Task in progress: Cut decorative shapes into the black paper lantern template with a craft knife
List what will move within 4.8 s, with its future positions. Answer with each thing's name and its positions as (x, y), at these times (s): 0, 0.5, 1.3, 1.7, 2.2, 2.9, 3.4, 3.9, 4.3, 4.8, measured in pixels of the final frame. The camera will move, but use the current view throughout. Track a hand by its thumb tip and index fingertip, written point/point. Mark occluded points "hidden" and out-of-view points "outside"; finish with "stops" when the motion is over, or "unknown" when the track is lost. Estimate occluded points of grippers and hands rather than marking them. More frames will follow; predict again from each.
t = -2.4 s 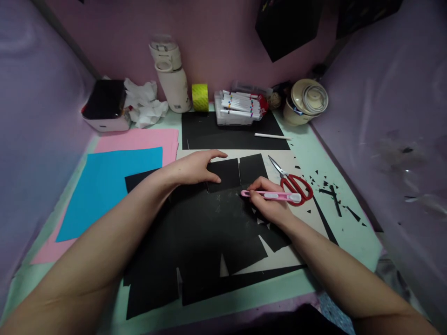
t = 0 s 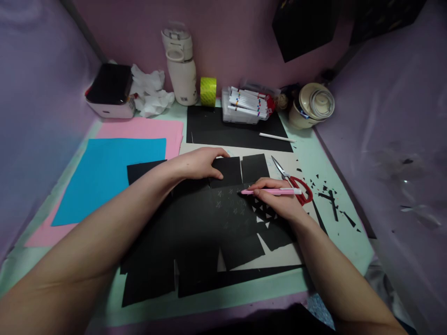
pink craft knife: (270, 192) (269, 192) (269, 190) (273, 189) (271, 196) (271, 199) (270, 199) (269, 198) stops
left hand: (222, 176)/(228, 156) (222, 177)/(228, 156) (221, 176)/(228, 156) (221, 177)/(228, 157) (221, 178)/(228, 156) (233, 208)/(237, 178) stops
right hand: (254, 191)/(250, 192) (253, 191)/(249, 193) (254, 189)/(249, 191) (256, 183)/(252, 186) (252, 189)/(251, 194) (248, 189)/(248, 192) (247, 190)/(246, 192) (246, 189)/(247, 192) (246, 190)/(247, 192) (243, 192)/(244, 194)

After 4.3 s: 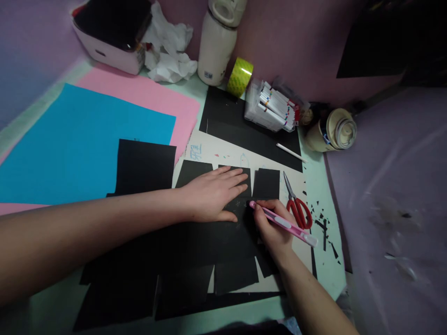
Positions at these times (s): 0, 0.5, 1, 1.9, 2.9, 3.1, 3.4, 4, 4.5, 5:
pink craft knife: (281, 222) (279, 224) (275, 232) (278, 231) (299, 220) (296, 201) (285, 197) (282, 199) stops
right hand: (257, 205)/(257, 207) (254, 207)/(253, 209) (255, 209)/(252, 212) (256, 208)/(254, 210) (267, 208)/(270, 205) (270, 202)/(270, 194) (263, 203)/(259, 201) (261, 206)/(255, 204) stops

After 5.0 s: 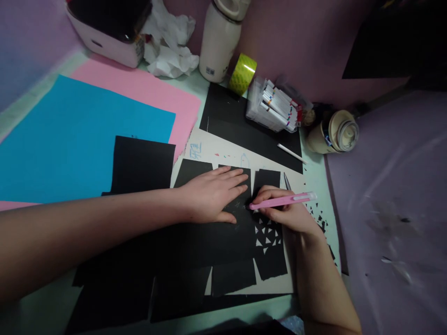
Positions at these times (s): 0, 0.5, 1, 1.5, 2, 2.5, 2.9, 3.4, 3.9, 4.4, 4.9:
pink craft knife: (281, 201) (282, 200) (281, 198) (282, 197) (285, 196) (302, 200) (284, 220) (283, 220) (281, 228) (278, 234) (280, 234)
right hand: (260, 209)/(253, 206) (261, 209)/(253, 205) (261, 206)/(253, 202) (261, 205)/(253, 201) (263, 203)/(259, 200) (270, 196)/(269, 196) (261, 206)/(260, 209) (260, 206)/(259, 209) (258, 212)/(257, 213) stops

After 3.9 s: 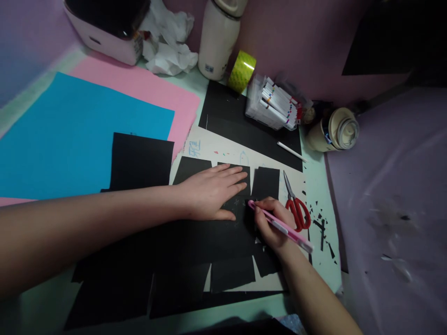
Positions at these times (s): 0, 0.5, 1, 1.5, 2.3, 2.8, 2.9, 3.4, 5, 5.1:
pink craft knife: (280, 225) (277, 231) (279, 231) (279, 231) (279, 232) (291, 218) (294, 210) (286, 187) (277, 187) (277, 187)
right hand: (257, 209)/(256, 210) (256, 211)/(255, 211) (256, 212)/(256, 211) (256, 212)/(255, 211) (256, 213)/(255, 214) (266, 202)/(268, 201) (269, 200)/(272, 196) (265, 192)/(265, 187) (258, 194)/(256, 195) (255, 198)/(255, 199)

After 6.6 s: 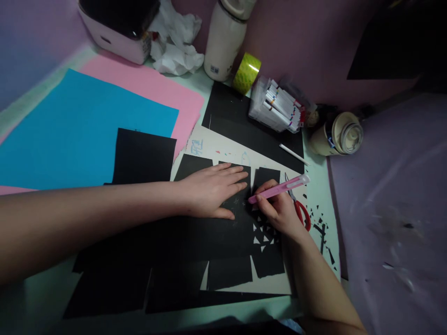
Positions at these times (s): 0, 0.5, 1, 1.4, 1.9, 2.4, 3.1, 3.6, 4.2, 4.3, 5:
pink craft knife: (278, 189) (278, 189) (278, 188) (291, 190) (291, 212) (284, 218) stops
right hand: (256, 194)/(256, 198) (256, 195)/(256, 197) (255, 194)/(255, 196) (265, 193)/(271, 195) (263, 204)/(265, 202) (258, 209)/(260, 211) stops

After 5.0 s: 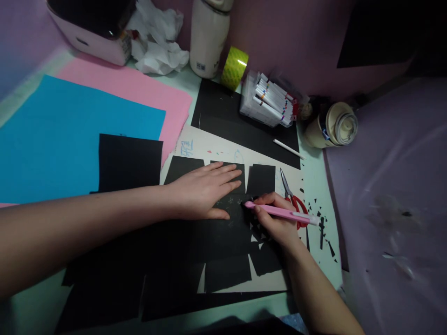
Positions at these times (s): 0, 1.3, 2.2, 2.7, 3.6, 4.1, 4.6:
left hand: (229, 218)/(239, 184) (229, 216)/(240, 183) (228, 216)/(240, 184) (229, 184)/(236, 159) (230, 175)/(238, 142) stops

